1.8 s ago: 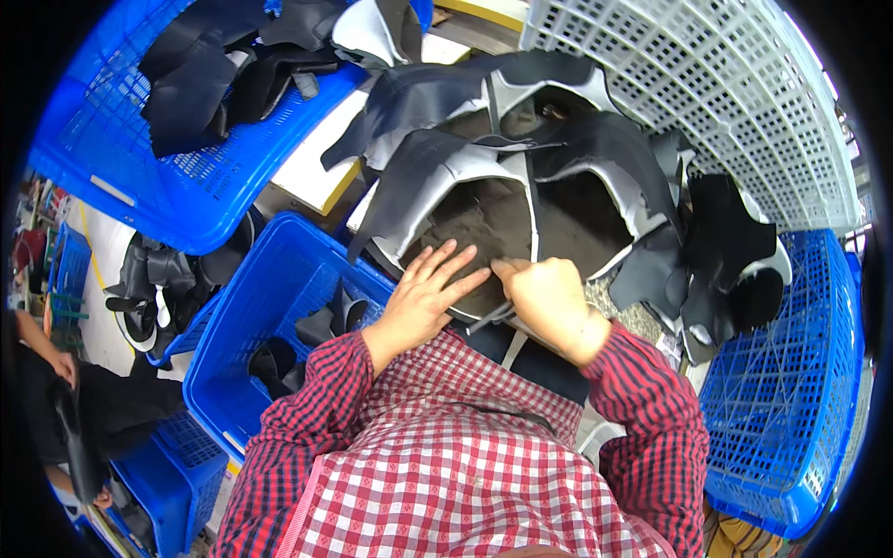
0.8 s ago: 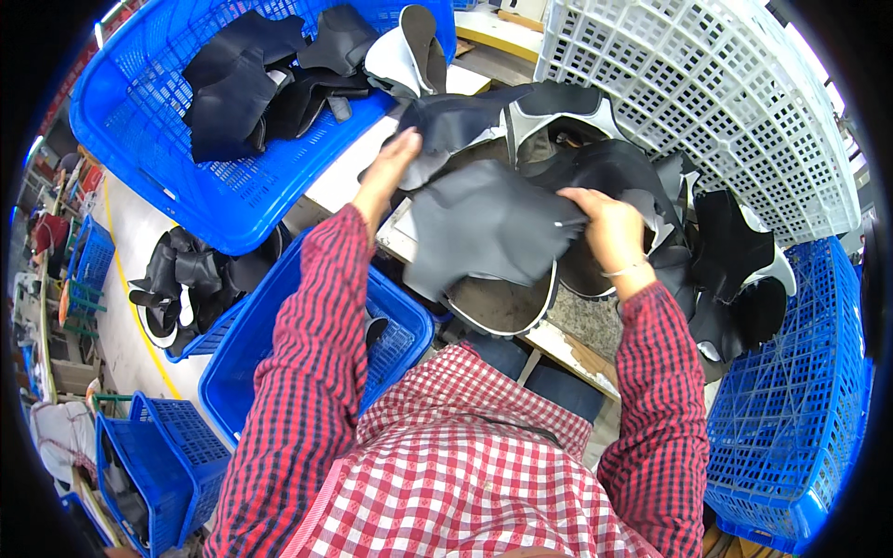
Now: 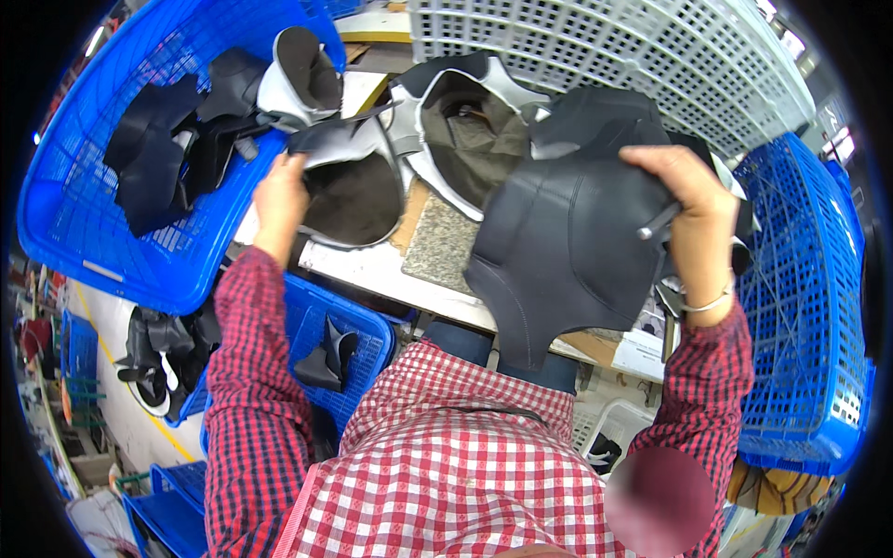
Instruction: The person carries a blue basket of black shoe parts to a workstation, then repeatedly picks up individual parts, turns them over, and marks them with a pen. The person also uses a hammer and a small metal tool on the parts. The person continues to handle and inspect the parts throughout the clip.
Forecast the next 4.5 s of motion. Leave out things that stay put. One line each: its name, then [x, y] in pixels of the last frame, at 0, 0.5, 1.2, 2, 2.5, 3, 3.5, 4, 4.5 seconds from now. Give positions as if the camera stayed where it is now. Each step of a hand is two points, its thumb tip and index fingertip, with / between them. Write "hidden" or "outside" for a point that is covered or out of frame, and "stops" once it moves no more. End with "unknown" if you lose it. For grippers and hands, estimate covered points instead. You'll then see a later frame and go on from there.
black marking pen: [659, 222] [708, 268] [764, 338] [423, 332] [427, 313] [462, 319] [486, 294] [508, 270] [497, 268]
black shoe upper with white edging: [572, 251] [762, 164] [722, 210] stops
black shoe upper with olive lining: [349, 181] [596, 93] [597, 131] stops
black shoe upper with white interior: [300, 80] [300, 80] [307, 87] [392, 225] [378, 251] [389, 233] [400, 216] stops
left hand: [295, 171]/[306, 146] [519, 113]/[526, 87] [299, 61]/[292, 60] [392, 316]/[399, 299] [333, 292]/[337, 280] [347, 160]/[349, 136] [369, 263]/[384, 247] [444, 285]/[445, 250] [442, 290]/[462, 239]
right hand: [672, 186]/[646, 153] [830, 168]/[822, 131] [761, 288]/[716, 256] [397, 339]/[389, 274] [412, 292]/[390, 285] [454, 299]/[437, 287] [477, 291]/[472, 289] [459, 264]/[473, 269] [456, 259]/[472, 263]

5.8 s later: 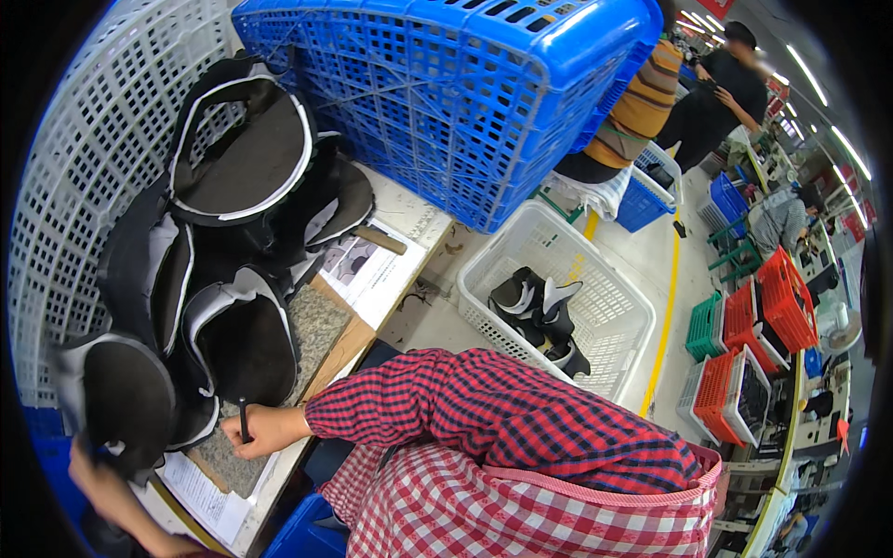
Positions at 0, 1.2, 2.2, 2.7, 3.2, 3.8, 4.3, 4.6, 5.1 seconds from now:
black marking pen: [244, 423] [270, 405] [256, 394] [253, 400] [251, 396] [252, 410] [252, 410] [253, 402] [259, 396]
black shoe upper with white interior: [123, 398] [166, 411] stops
black shoe upper with white lining: hidden hidden [194, 504] [187, 498] [199, 516] [216, 485] [218, 481] [220, 485] [97, 424]
right hand: [242, 458]/[246, 444] [263, 434]/[268, 424] [235, 419]/[246, 426] [234, 427]/[245, 433] [231, 417]/[233, 418] [244, 443]/[252, 432] [245, 444]/[252, 430] [242, 433]/[252, 425] [251, 428]/[258, 420]

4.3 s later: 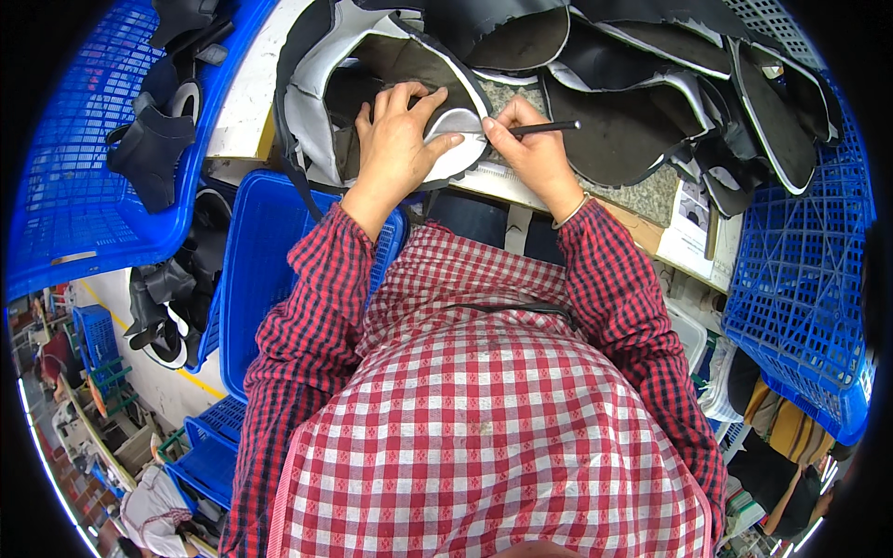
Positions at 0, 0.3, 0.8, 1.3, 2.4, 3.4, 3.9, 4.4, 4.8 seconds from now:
black marking pen: [533, 128] [550, 131] [564, 138] [557, 140] [597, 104] [604, 140] [593, 137] [627, 156] [625, 160]
black shoe upper with white lining: [380, 98] [375, 101] outside [255, 7] stops
black shoe upper with white lining: [154, 144] [154, 144] [154, 144] [146, 145] [451, 26] [465, 63] [461, 62] [378, 27] outside
left hand: [453, 138]/[442, 95] [369, 92]/[362, 79] outside [140, 185]/[140, 163] [543, 154]/[567, 108] [511, 134]/[475, 95] [512, 136]/[474, 95] [288, 9]/outside outside
right hand: [481, 126]/[500, 130] [499, 120]/[513, 132] [508, 131]/[524, 138] [508, 129]/[524, 139] [549, 69]/[541, 68] [549, 121]/[565, 139] [540, 126]/[557, 137] [567, 132]/[582, 151] [567, 138]/[585, 157]

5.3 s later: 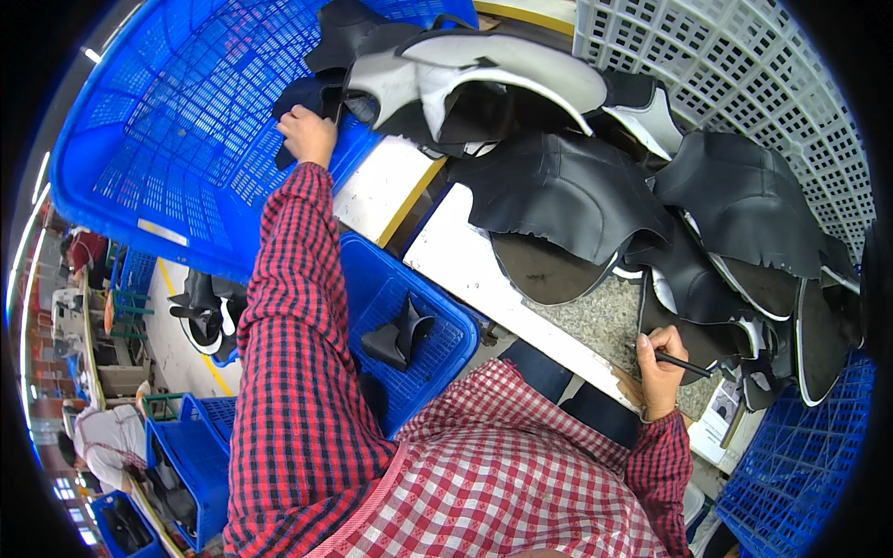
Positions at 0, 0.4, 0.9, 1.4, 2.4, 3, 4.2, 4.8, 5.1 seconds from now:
black marking pen: [675, 363] [682, 361] [473, 343] [621, 439] [660, 349] [651, 331] [670, 359] [660, 372] [662, 368]
black leather shoe upper: [310, 109] [289, 108] [405, 262] [539, 349] [579, 216] [572, 222] [554, 49] [451, 101] [451, 101]
left hand: [325, 120]/[301, 114] [228, 106]/[221, 99] [240, 269]/[279, 207] [448, 306]/[528, 227] [602, 287]/[611, 277] [604, 291]/[613, 278] [512, 82]/[467, 36] [324, 86]/[298, 93] [319, 47]/[319, 47]
right hand: [640, 336]/[650, 351] [652, 330]/[648, 335] [446, 338]/[461, 290] [613, 392]/[666, 369] [624, 317]/[629, 325] [614, 306]/[623, 318] [635, 328]/[637, 342] [624, 342]/[633, 357] [628, 338]/[632, 351]

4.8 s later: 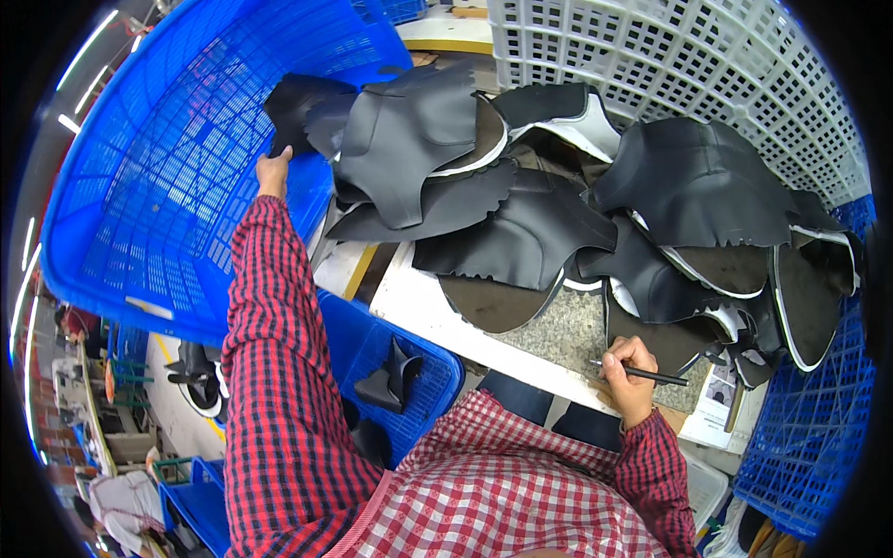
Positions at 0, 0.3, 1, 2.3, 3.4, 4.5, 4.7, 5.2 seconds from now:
black marking pen: [645, 374] [647, 369] [551, 373] [628, 358] [614, 333] hidden hidden hidden
black shoe upper with white lining: [307, 112] [312, 107] [465, 239] [521, 257] [517, 259] [511, 207] [683, 349] [670, 393]
left hand: [291, 148]/[268, 155] [281, 111]/[282, 111] [657, 238]/[656, 228] [558, 297]/[560, 283] [559, 296]/[561, 282] [348, 210]/[288, 155] [591, 404]/[629, 401] [707, 411]/[730, 385]
right hand: [604, 353]/[616, 364] [608, 348]/[615, 359] [507, 373]/[565, 303] [596, 327]/[591, 320] [570, 323]/[582, 326] [711, 371]/[717, 356] [686, 436]/[692, 399] [648, 447]/[655, 425]

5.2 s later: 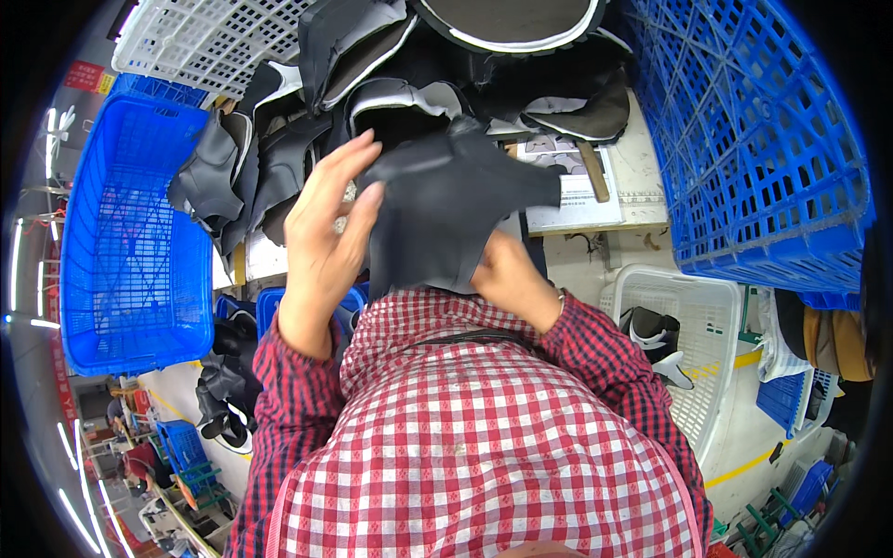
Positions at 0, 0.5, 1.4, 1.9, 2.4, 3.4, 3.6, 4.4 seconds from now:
black shoe upper with white lining: [449, 206] [369, 292] [289, 170] [355, 204] [392, 168] [387, 200] [382, 208] [376, 236]
left hand: [371, 195]/[374, 158] [307, 281]/[290, 249] [291, 246]/[287, 222] [267, 255]/[256, 232] [322, 235]/[331, 218] [355, 268]/[344, 261] [367, 280]/[358, 260] [369, 309]/[358, 295]
right hand: [457, 268]/[450, 243] [478, 250]/[483, 239] [298, 261]/[293, 245] [495, 171]/[467, 149] [466, 217]/[427, 259] [426, 244]/[404, 231] [421, 259]/[399, 243] [408, 284]/[387, 272]

